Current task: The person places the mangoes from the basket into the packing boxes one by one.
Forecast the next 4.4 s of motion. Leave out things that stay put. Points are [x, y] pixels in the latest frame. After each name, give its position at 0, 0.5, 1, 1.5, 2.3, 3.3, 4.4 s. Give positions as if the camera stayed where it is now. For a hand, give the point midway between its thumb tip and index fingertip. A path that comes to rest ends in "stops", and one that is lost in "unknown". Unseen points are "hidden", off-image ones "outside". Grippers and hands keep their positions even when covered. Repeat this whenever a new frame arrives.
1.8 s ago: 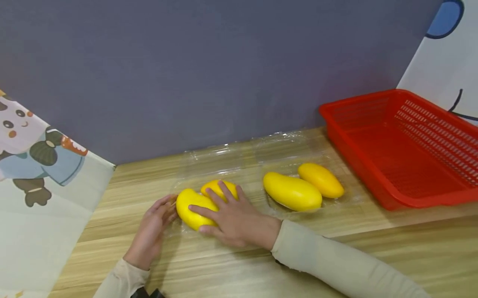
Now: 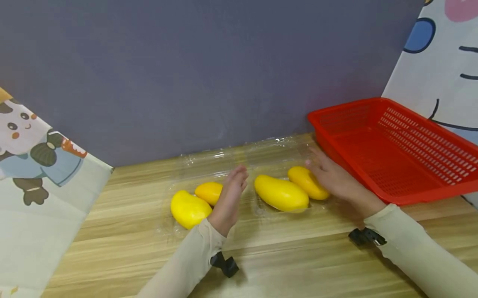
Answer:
clear plastic box with two mangoes: [290, 180] [289, 185] [289, 188] [289, 187] [287, 181] [287, 181] [290, 192]
left hand: [247, 170] [250, 174] [248, 170] [246, 166] [240, 160] [239, 154] [242, 183]
right hand: [310, 154] [310, 162] [317, 154] [318, 154] [317, 146] [318, 144] [341, 166]

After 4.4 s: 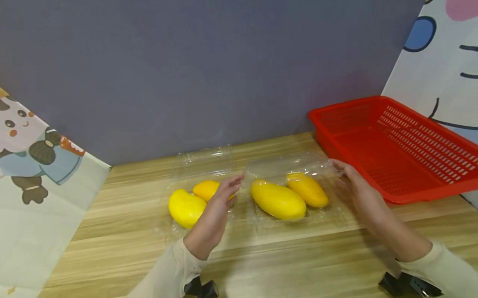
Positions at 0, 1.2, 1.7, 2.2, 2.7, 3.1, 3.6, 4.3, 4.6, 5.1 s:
left hand: [243, 182] [257, 227] [256, 222] [256, 219] [259, 221] [258, 220] [257, 223] stops
right hand: [342, 165] [338, 198] [338, 213] [338, 213] stops

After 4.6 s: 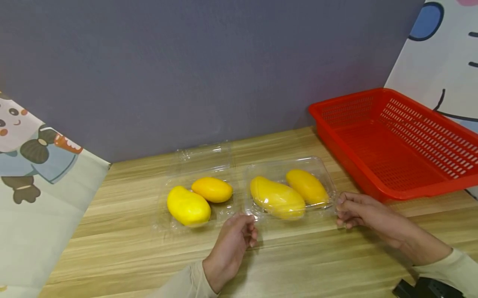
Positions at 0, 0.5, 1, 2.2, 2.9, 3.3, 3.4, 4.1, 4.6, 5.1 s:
clear plastic box with two mangoes: [290, 190] [289, 190] [289, 190] [289, 190] [288, 191] [287, 190] [287, 190] [287, 172] [287, 159] [285, 148]
left hand: [255, 222] [255, 222] [256, 221] [257, 231] [276, 235] [275, 230] [275, 229] [279, 201] [284, 181] [282, 164]
right hand: [343, 209] [343, 208] [343, 212] [344, 210] [313, 223] [309, 224] [308, 224] [308, 197] [310, 176] [307, 161]

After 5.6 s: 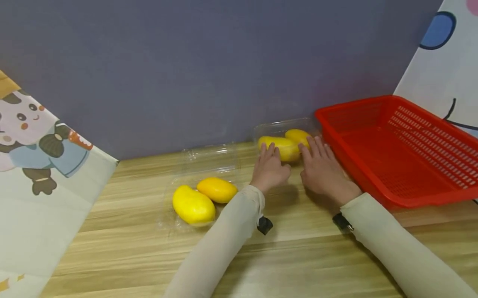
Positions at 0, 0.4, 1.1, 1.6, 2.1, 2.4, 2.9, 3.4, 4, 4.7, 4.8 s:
clear plastic box with two mangoes: [206, 193] [206, 193] [206, 193] [206, 193] [206, 193] [206, 193] [209, 194] [221, 195] [221, 194] [219, 190] [218, 189]
left hand: [284, 156] [283, 153] [285, 152] [275, 148] [214, 159] [175, 169] [176, 177] [185, 180] [183, 176] [177, 169] [175, 166]
right hand: [308, 157] [308, 154] [307, 153] [294, 159] [277, 174] [268, 183] [265, 183] [260, 180] [255, 168] [252, 161] [252, 160]

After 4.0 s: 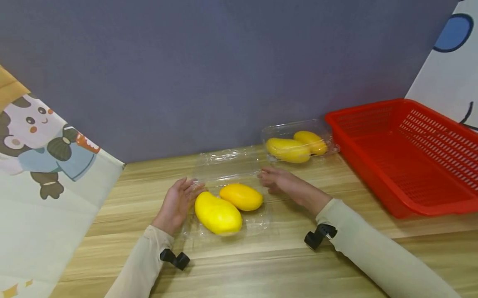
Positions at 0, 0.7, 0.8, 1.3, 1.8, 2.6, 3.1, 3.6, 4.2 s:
left hand: [191, 179] [185, 173] [183, 170] [176, 164] [175, 164] [185, 189] [192, 212] [184, 212] [188, 239]
right hand: [264, 173] [261, 165] [262, 164] [264, 158] [266, 158] [265, 199] [272, 208] [273, 216] [271, 226]

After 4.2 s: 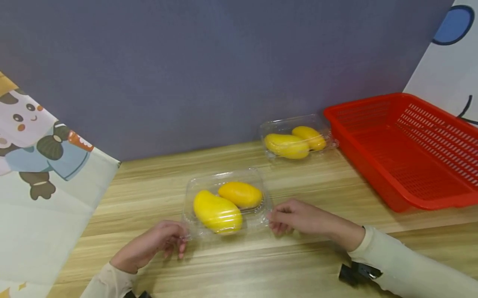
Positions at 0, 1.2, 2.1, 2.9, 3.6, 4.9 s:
clear plastic box with two mangoes: [226, 204] [229, 201] [229, 201] [233, 201] [252, 195] [254, 195]
left hand: [186, 238] [188, 233] [189, 233] [192, 232] [217, 226] [219, 227]
right hand: [271, 223] [271, 224] [271, 225] [276, 224] [299, 216] [303, 215]

